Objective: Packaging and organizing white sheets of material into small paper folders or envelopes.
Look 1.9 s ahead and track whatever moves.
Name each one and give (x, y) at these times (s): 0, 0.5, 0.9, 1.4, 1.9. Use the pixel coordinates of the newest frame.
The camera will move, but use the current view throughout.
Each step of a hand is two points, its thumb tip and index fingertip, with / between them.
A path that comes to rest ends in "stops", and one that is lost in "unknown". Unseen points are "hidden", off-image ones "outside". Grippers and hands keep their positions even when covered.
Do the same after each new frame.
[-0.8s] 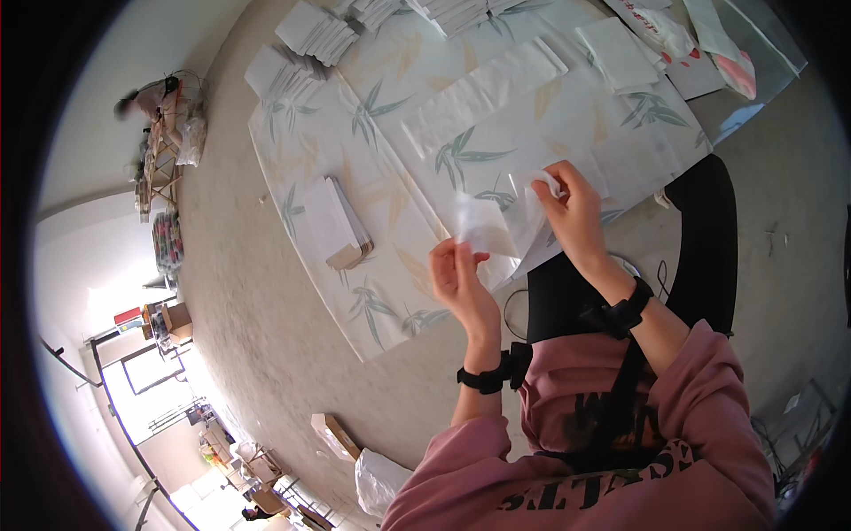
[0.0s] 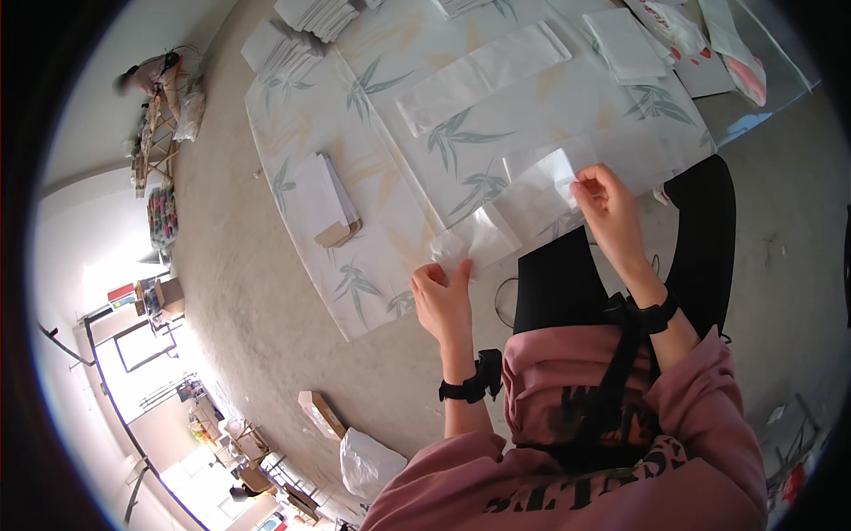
translucent white plastic sleeve: (508, 212) (508, 195) (509, 183) stops
left hand: (461, 262)/(442, 274) (441, 225)/(430, 229) (445, 206)/(418, 201) stops
right hand: (574, 185)/(579, 182) (588, 175)/(589, 171) (597, 173)/(611, 155) stops

